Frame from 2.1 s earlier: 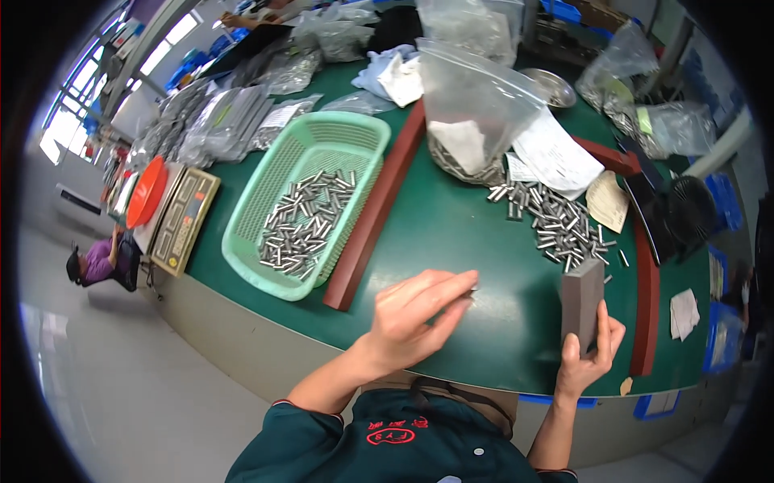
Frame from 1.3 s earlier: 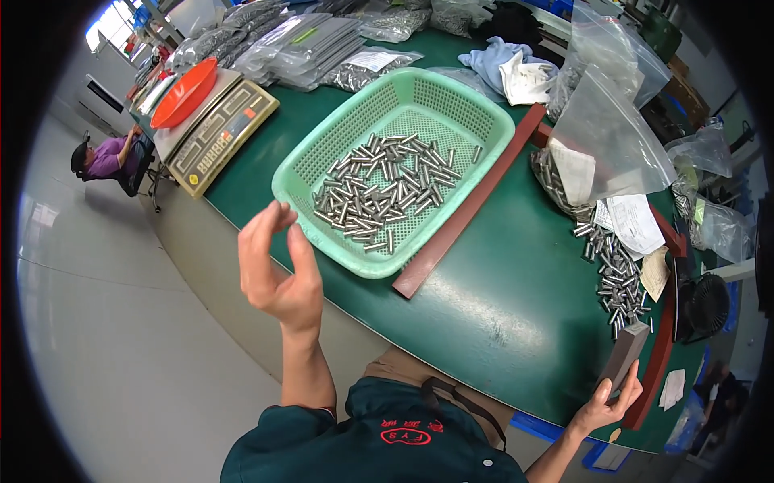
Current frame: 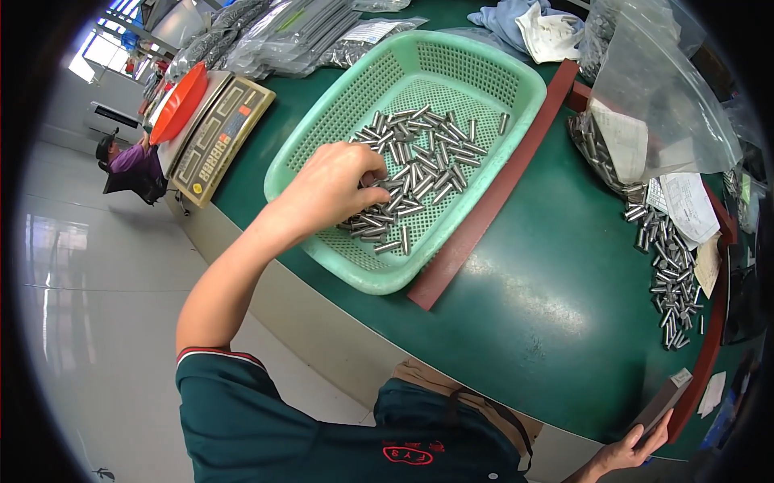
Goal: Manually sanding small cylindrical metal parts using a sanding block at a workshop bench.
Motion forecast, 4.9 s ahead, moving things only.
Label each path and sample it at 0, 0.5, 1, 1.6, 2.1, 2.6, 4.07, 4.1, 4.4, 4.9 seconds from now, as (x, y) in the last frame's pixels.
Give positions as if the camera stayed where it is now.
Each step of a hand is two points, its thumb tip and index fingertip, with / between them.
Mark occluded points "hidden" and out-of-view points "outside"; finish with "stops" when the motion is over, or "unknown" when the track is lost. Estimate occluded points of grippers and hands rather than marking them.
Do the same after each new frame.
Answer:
gray sanding block: (659, 406) (656, 403) (643, 386) (587, 391) (600, 397) (579, 410) (667, 384) (667, 384) (668, 387) (687, 410)
small metal pin: hidden (396, 177) (424, 204) (540, 322) (573, 369) (574, 364) (538, 300) (538, 300) (541, 301) hidden
left hand: (380, 198)/(375, 177) (381, 183)/(375, 176) (403, 210)/(400, 198) (521, 325)/(518, 308) (564, 371)/(562, 354) (564, 371)/(562, 358) (522, 308)/(519, 297) (523, 307)/(519, 296) (525, 308)/(520, 296) (319, 194)/(310, 183)
right hand: (642, 426)/(668, 410) (638, 427)/(666, 408) (608, 418)/(660, 390) (561, 422)/(607, 397) (569, 426)/(614, 404) (560, 435)/(598, 414) (641, 409)/(683, 387) (641, 409)/(683, 387) (642, 413)/(684, 392) (662, 431)/(692, 413)

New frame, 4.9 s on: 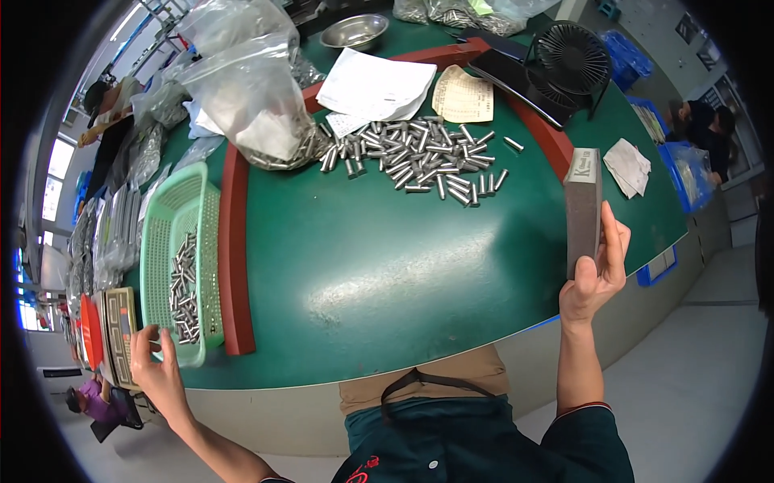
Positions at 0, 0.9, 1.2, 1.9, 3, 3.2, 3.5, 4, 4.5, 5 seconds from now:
gray sanding block: (583, 211) (560, 212) (555, 210) (554, 210) (567, 210) (567, 210) (567, 210) (562, 207) (561, 206) (567, 205)
small metal pin: hidden hidden hidden hidden hidden hidden hidden hidden (415, 158) (346, 192)
left hand: (157, 334)/(151, 332) (372, 200)/(371, 186) (383, 181)/(386, 157) (484, 232)/(489, 165) (392, 196)/(389, 181) (398, 202)/(391, 186) (403, 193)/(397, 180) (444, 161)/(433, 153) (406, 163)/(403, 158) (328, 200)/(342, 197)
right hand: (574, 258)/(598, 205) (556, 259)/(580, 202) (551, 257)/(578, 201) (546, 259)/(575, 202) (556, 259)/(586, 203) (560, 259)/(587, 204) (559, 258)/(586, 203) (553, 254)/(582, 200) (553, 253)/(581, 199) (563, 251)/(583, 197)

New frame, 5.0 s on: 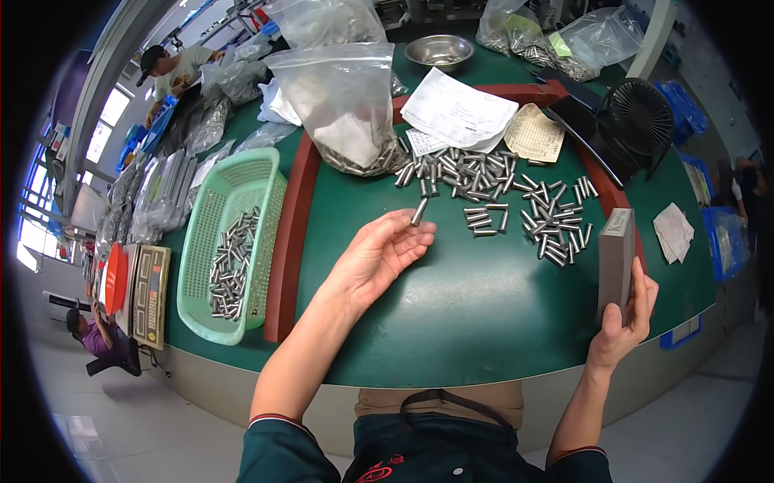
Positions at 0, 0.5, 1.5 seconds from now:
gray sanding block: (617, 263) (615, 261) (589, 261)
small metal pin: (420, 211) (412, 229) (411, 241)
left hand: (402, 216)/(414, 215) (394, 235)/(407, 231) (388, 241)/(405, 239)
right hand: (604, 306)/(632, 259) (605, 305)/(629, 255) (584, 303)/(609, 252)

